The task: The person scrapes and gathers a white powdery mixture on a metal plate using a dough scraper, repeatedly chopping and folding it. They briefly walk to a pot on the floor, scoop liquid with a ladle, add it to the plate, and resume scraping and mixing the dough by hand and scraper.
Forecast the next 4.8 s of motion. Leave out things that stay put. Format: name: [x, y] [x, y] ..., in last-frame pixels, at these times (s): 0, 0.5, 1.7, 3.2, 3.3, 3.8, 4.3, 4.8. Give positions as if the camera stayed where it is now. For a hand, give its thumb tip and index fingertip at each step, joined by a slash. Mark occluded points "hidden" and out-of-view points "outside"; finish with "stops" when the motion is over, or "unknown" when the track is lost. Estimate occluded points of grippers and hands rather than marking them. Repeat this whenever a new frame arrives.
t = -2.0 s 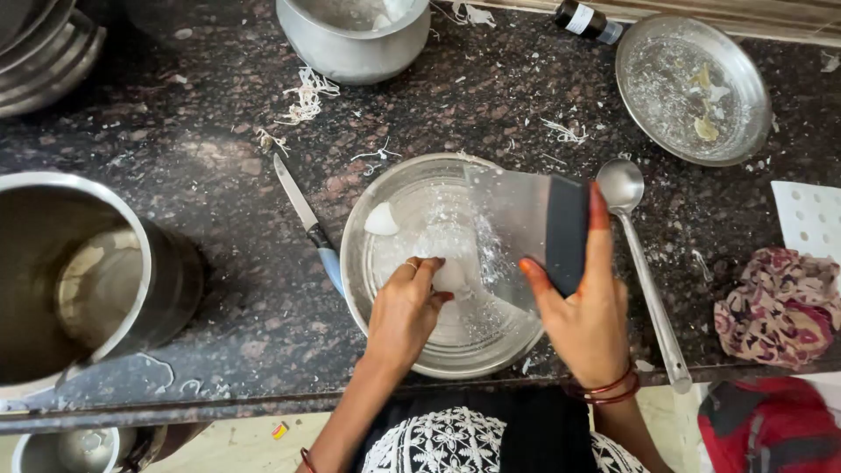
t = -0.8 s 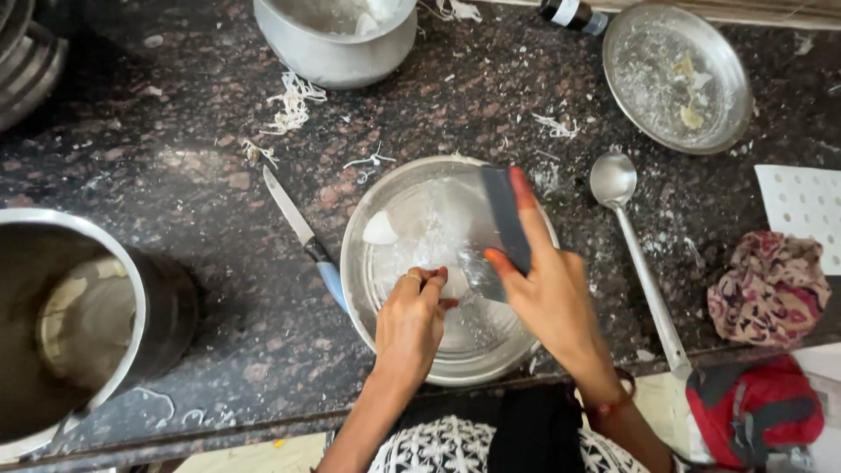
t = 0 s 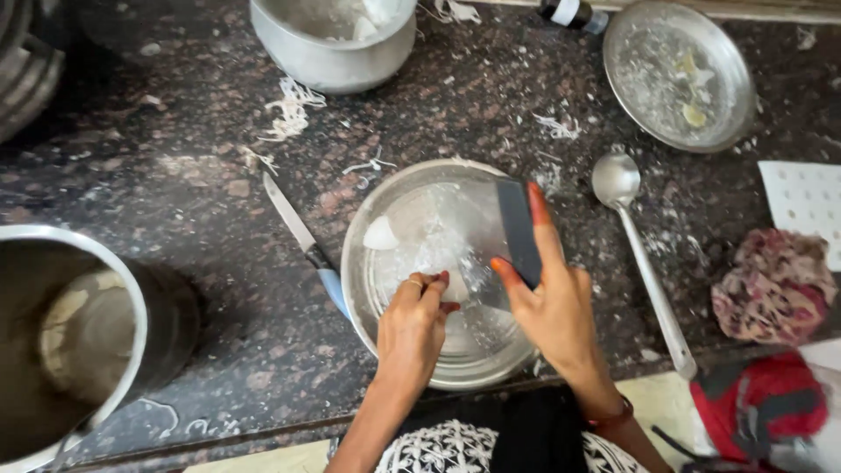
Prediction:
metal dough scraper with dark handle: [499, 236] [539, 227] [520, 250] [581, 231] [596, 224] [554, 220] [487, 236] [487, 234]
left hand: [439, 302]/[445, 279] [443, 301]/[444, 277] [454, 301]/[454, 276] stops
right hand: [491, 266]/[538, 194] [537, 253]/[602, 200] [518, 276]/[589, 220] [569, 266]/[657, 217] [571, 262]/[680, 224] [524, 259]/[565, 213] [500, 263]/[544, 204] [499, 264]/[539, 201]

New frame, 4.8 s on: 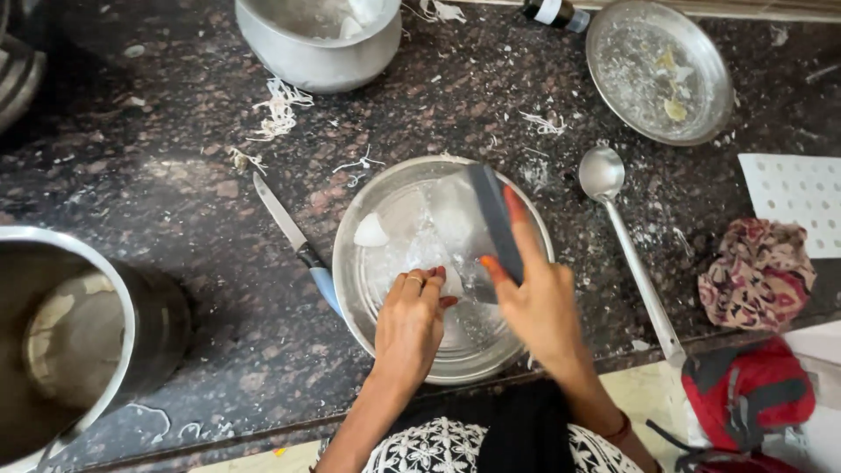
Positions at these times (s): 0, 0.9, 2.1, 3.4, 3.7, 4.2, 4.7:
metal dough scraper with dark handle: [473, 229] [552, 225] [500, 225] [625, 210] [540, 225] [575, 221] [495, 242]
right hand: [487, 258]/[522, 193] [549, 249]/[609, 185] [500, 264]/[568, 222] [510, 256]/[573, 219] [530, 261]/[614, 220] [510, 262]/[559, 219] [492, 270]/[532, 226]

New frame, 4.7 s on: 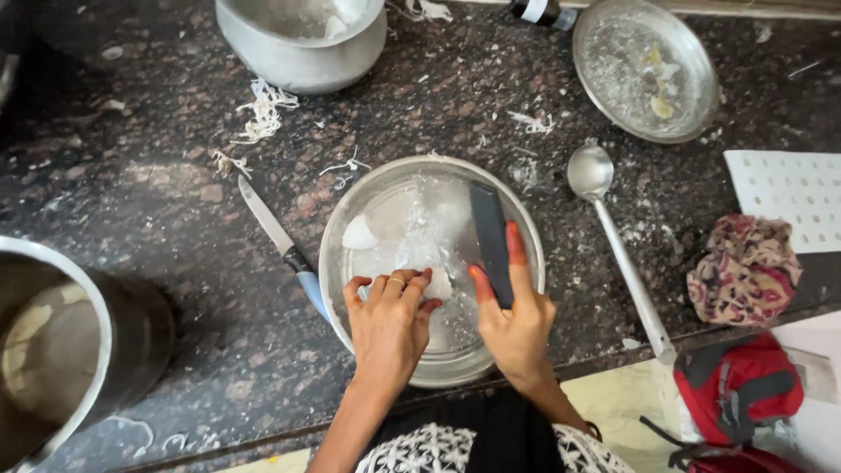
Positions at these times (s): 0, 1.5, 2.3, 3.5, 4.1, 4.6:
metal dough scraper with dark handle: [480, 246] [447, 242] [439, 232] [446, 231] [532, 184] [508, 248]
left hand: [428, 302]/[426, 275] [437, 294]/[426, 278] [436, 296]/[420, 276] [432, 302]/[420, 283] [427, 302]/[416, 276] [442, 326]/[461, 299]
right hand: [478, 273]/[517, 229] [458, 273]/[488, 232] [464, 257]/[485, 209] [460, 253]/[490, 187] [530, 213]/[595, 146] [543, 283]/[577, 208]

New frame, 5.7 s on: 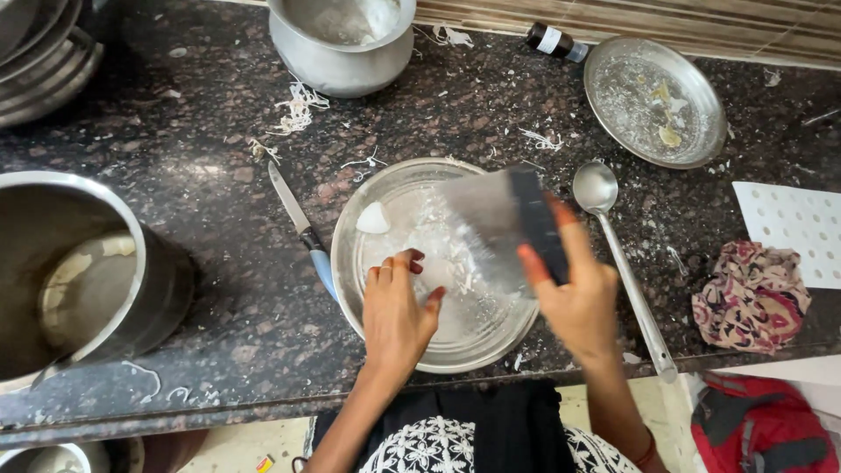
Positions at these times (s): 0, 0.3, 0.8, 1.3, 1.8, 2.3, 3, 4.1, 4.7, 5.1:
metal dough scraper with dark handle: [503, 227] [460, 246] [486, 236] [462, 233] [472, 203] [461, 210] [544, 174] [454, 222] [469, 203] [456, 227]
right hand: [532, 246]/[560, 201] [472, 272]/[491, 205] [493, 262]/[534, 189] [469, 263]/[499, 191] [484, 228]/[521, 152] [477, 238]/[500, 165] [515, 220]/[588, 159] [460, 255]/[507, 190] [477, 231]/[523, 163] [466, 251]/[499, 200]

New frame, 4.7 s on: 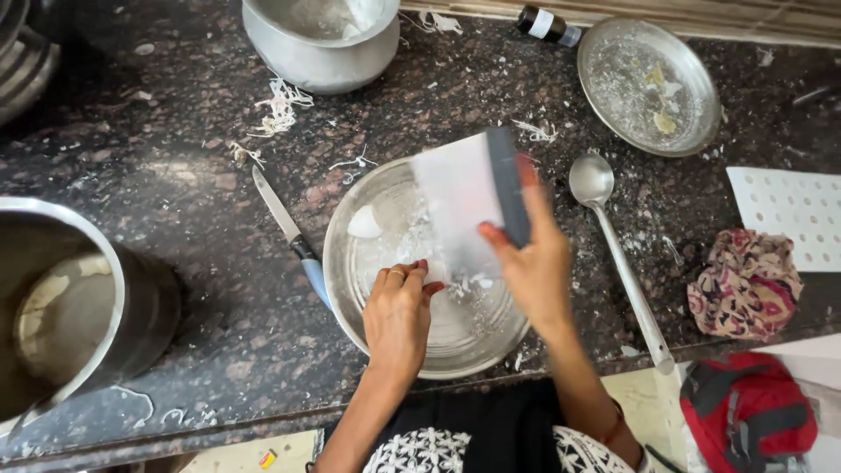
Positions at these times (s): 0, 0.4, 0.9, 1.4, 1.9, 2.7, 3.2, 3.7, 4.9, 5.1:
metal dough scraper with dark handle: [470, 200] [458, 225] [455, 229] [450, 230] [451, 225] [519, 186] [489, 199] [469, 197] [540, 173] [476, 210]
right hand: [479, 229]/[527, 157] [468, 249]/[503, 197] [464, 255]/[501, 212] [462, 259]/[491, 212] [471, 245]/[503, 185] [509, 221]/[563, 157] [493, 232]/[548, 175] [478, 226]/[521, 158] [538, 204]/[607, 140] [495, 259]/[504, 228]

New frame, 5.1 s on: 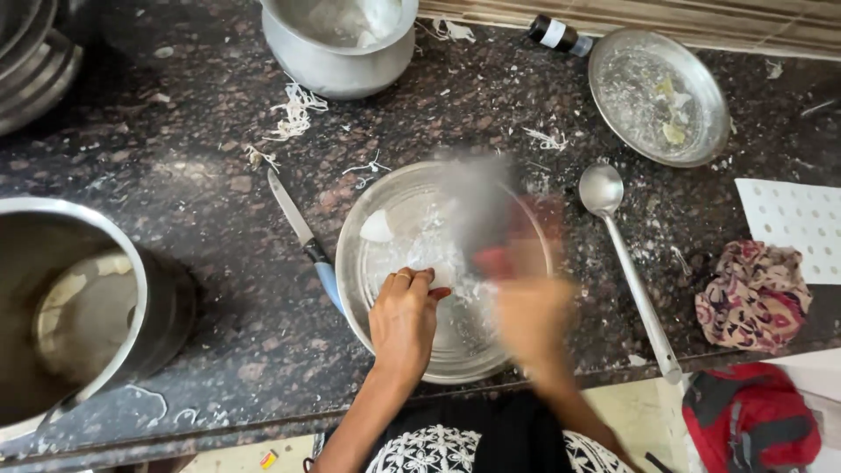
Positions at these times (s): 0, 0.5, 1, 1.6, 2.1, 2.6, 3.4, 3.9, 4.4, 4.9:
metal dough scraper with dark handle: [486, 217] [547, 195] [576, 185] [505, 200] [542, 193] [589, 178] [464, 214] [491, 216] [536, 208] [510, 208]
right hand: [503, 266]/[513, 236] [525, 234]/[577, 190] [555, 226]/[637, 181] [510, 242]/[552, 195] [521, 237]/[570, 191] [564, 220]/[652, 166] [475, 237]/[513, 185] [496, 237]/[542, 187] [514, 249]/[590, 231] [493, 241]/[553, 210]

